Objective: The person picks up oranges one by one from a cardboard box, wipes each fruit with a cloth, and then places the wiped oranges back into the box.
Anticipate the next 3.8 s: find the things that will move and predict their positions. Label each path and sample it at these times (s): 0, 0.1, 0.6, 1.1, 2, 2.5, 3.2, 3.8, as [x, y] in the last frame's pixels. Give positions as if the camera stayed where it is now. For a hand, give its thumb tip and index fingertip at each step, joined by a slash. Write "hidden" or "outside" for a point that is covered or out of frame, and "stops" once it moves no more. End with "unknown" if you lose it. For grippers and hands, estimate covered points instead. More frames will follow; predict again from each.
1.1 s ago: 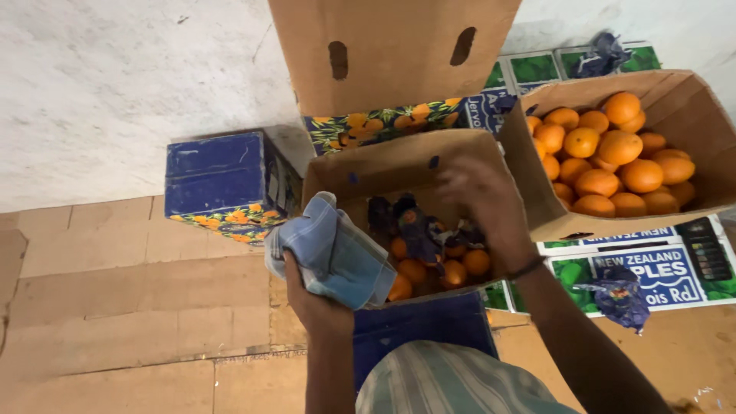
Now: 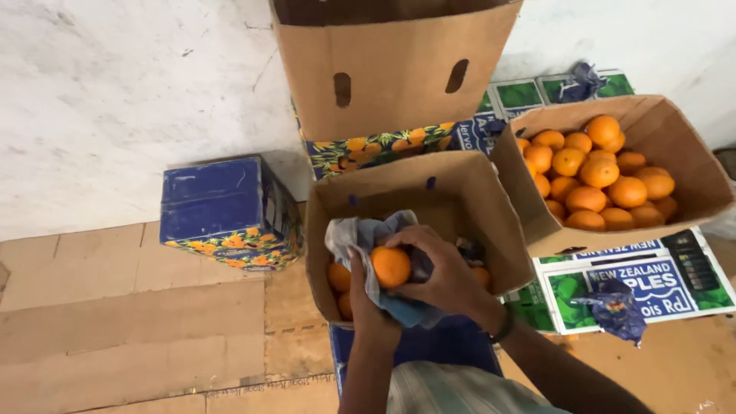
blue checked cloth: [374, 247] [381, 255] [409, 272] [409, 282] [352, 254] [291, 271] [374, 255] [391, 249]
orange: [390, 267] [399, 273] [417, 282] [420, 295] [573, 189] stops
orange: [339, 276] [339, 276] [339, 276] [339, 276] hidden hidden [434, 216] [442, 275]
left hand: [349, 252]/[382, 240] [362, 255]/[387, 247] [377, 251]/[412, 245] [390, 248]/[410, 244] [298, 262]/[329, 230] [242, 295]/[262, 255] [326, 259]/[356, 232] [383, 238]/[397, 230]
right hand: [391, 291]/[393, 244] [400, 295]/[401, 253] [429, 275]/[423, 256] [423, 325]/[414, 271] [469, 219]/[454, 211] [362, 282]/[357, 277] [439, 231]/[436, 191] [466, 300]/[434, 249]

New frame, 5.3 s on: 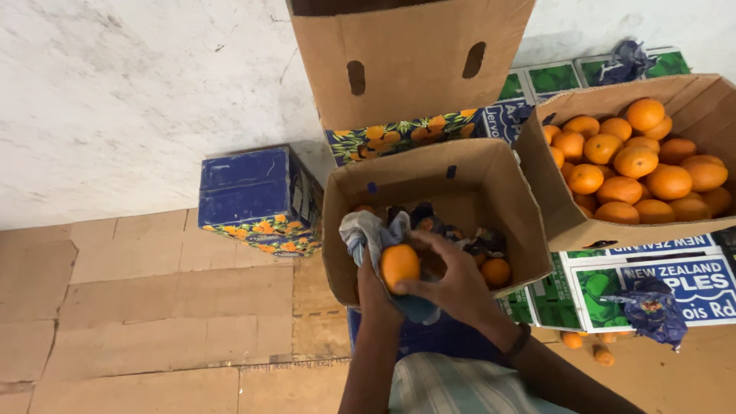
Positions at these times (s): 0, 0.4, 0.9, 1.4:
blue checked cloth: [377, 247] [364, 249] [367, 269] [341, 265]
orange: [400, 267] [392, 274] [571, 182] [563, 191]
left hand: [367, 246]/[385, 235] [357, 253]/[378, 239] [333, 246]/[358, 237] [311, 256]/[317, 234]
right hand: [397, 291]/[408, 237] [386, 300]/[396, 246] [586, 197]/[561, 176] [434, 203]/[421, 189]

